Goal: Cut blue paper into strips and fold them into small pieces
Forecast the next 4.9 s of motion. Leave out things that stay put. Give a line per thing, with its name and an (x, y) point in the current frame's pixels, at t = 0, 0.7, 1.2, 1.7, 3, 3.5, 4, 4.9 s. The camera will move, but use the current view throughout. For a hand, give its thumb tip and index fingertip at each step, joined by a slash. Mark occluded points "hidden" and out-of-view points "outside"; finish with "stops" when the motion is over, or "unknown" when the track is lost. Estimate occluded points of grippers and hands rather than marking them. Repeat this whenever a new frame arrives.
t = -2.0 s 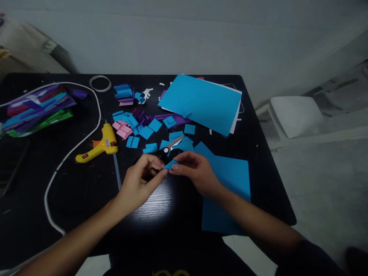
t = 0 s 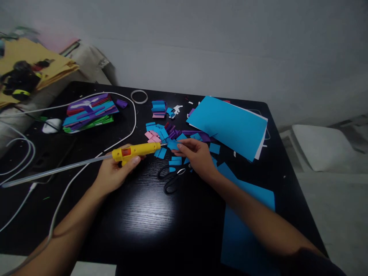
small folded blue paper piece: (173, 146) (170, 148) (171, 147) (170, 150) (173, 146) (162, 157) (161, 164) (163, 158)
left hand: (140, 157)/(142, 156) (139, 157)/(137, 162) (140, 159)/(139, 158) (142, 160)/(138, 162) (124, 157)/(122, 147) (147, 156)/(152, 150) (158, 165)/(158, 167) (159, 166)/(164, 163)
right hand: (175, 144)/(176, 143) (174, 146)/(172, 143) (173, 146)/(171, 143) (172, 150)/(167, 146) (178, 138)/(176, 144) (164, 158)/(165, 155) (161, 164)/(162, 160) (163, 161)/(164, 149)

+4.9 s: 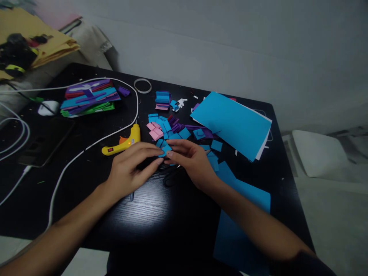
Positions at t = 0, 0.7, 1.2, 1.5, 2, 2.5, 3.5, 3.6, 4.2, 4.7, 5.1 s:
yellow hot glue gun: (131, 139) (135, 140) (137, 142) (134, 145) (140, 151) (139, 149) (141, 153) (141, 153) (140, 151) stops
small folded blue paper piece: (165, 151) (174, 140) (172, 144) (172, 143) (171, 145) (170, 146) (173, 143) (173, 143) (172, 142) (170, 145) (173, 143)
left hand: (160, 159)/(166, 156) (130, 150)/(129, 138) (135, 152)/(134, 141) (133, 153)/(134, 154) (142, 156)/(139, 155) (142, 155)/(134, 155) (143, 158)/(136, 161) (143, 158)/(136, 161) (142, 157)/(135, 158) (142, 154)/(133, 157) (143, 155)/(141, 148)
right hand: (165, 154)/(167, 142) (172, 145)/(175, 140) (170, 148)/(171, 139) (170, 149)/(173, 138) (168, 150)/(173, 140) (168, 151)/(172, 140) (172, 145)/(174, 138) (173, 144)/(175, 138) (169, 147)/(173, 140) (169, 151)/(172, 141) (171, 148)/(175, 138)

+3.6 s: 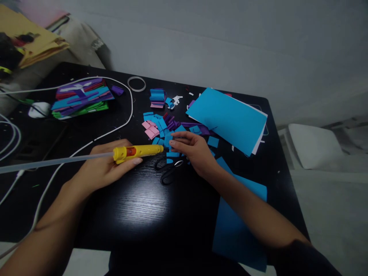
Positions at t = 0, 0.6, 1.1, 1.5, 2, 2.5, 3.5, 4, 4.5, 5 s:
yellow hot glue gun: (136, 153) (135, 150) (134, 148) (134, 147) (132, 137) (133, 141) stops
small folded blue paper piece: (168, 141) (167, 140) (165, 143) (168, 141) (169, 146) (168, 160) (188, 186) (187, 190) stops
left hand: (139, 157)/(132, 160) (138, 156)/(131, 157) (138, 153)/(129, 156) (139, 154)/(136, 148) (125, 147)/(127, 136) (153, 164)/(153, 149) (180, 192)/(186, 191) (176, 201)/(185, 198) (173, 203)/(188, 196) (166, 203)/(184, 200)
right hand: (168, 142)/(170, 136) (165, 145)/(169, 138) (164, 148)/(167, 139) (166, 146)/(171, 136) (163, 153)/(169, 138) (163, 170)/(168, 155) (196, 188)/(188, 187) (196, 204)/(184, 194) (197, 210)/(185, 196) (198, 215)/(187, 198)

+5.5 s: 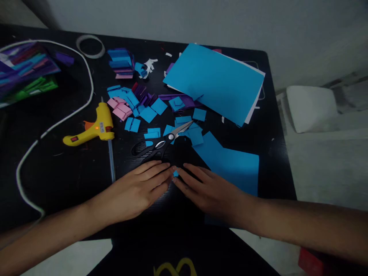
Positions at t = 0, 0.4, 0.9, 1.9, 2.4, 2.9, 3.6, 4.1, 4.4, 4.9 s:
left hand: (159, 190)/(173, 182) (164, 188)/(172, 179) (164, 184)/(163, 184) (173, 188)/(170, 189) (174, 183)/(172, 185) (177, 176)/(171, 181) (175, 172)/(174, 172) (175, 170)/(175, 169) stops
right hand: (190, 193)/(174, 180) (191, 190)/(177, 178) (191, 186)/(187, 181) (192, 200)/(188, 185) (199, 203)/(190, 180) (204, 203)/(189, 176) (198, 198)/(182, 169) (173, 194)/(180, 172) (170, 192)/(180, 176) (177, 202)/(183, 178)

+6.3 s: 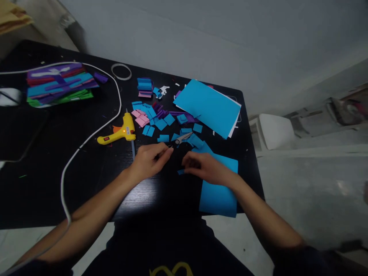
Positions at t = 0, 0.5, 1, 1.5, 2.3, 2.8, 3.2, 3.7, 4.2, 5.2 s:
small folded blue paper piece: (181, 172) (181, 154) (190, 149) (176, 147) (175, 147) (175, 148) (177, 149) (177, 151) (178, 151) (178, 158)
left hand: (171, 149)/(167, 158) (177, 153)/(178, 154) (163, 135)/(157, 147) (177, 151)/(177, 141) (177, 150)/(178, 142) (178, 153)/(176, 140) (179, 154)/(178, 145) (178, 156)/(172, 152) (177, 153)/(179, 151) (161, 136)/(157, 150)
right hand: (184, 171)/(183, 167) (183, 154)/(183, 149) (191, 148)/(190, 145) (179, 150)/(176, 143) (178, 150)/(175, 148) (176, 154)/(174, 148) (178, 153)/(177, 148) (178, 155)/(181, 151) (178, 155)/(178, 152) (178, 155)/(178, 144)

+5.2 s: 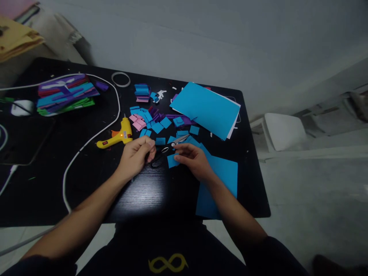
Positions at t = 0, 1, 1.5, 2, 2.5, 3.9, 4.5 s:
small folded blue paper piece: (173, 161) (174, 155) (176, 154) (182, 148) (183, 147) (166, 142) (178, 147)
left hand: (155, 140)/(151, 154) (166, 154)/(163, 159) (167, 153)/(168, 155) (167, 153)/(163, 161) (163, 148)/(165, 141) (163, 144)/(158, 151) (170, 154)/(166, 159)
right hand: (173, 158)/(173, 147) (175, 153)/(178, 146) (177, 151)/(179, 145) (183, 146)/(186, 142) (185, 143)/(187, 140) (192, 142)/(189, 139) (178, 146)/(179, 156)

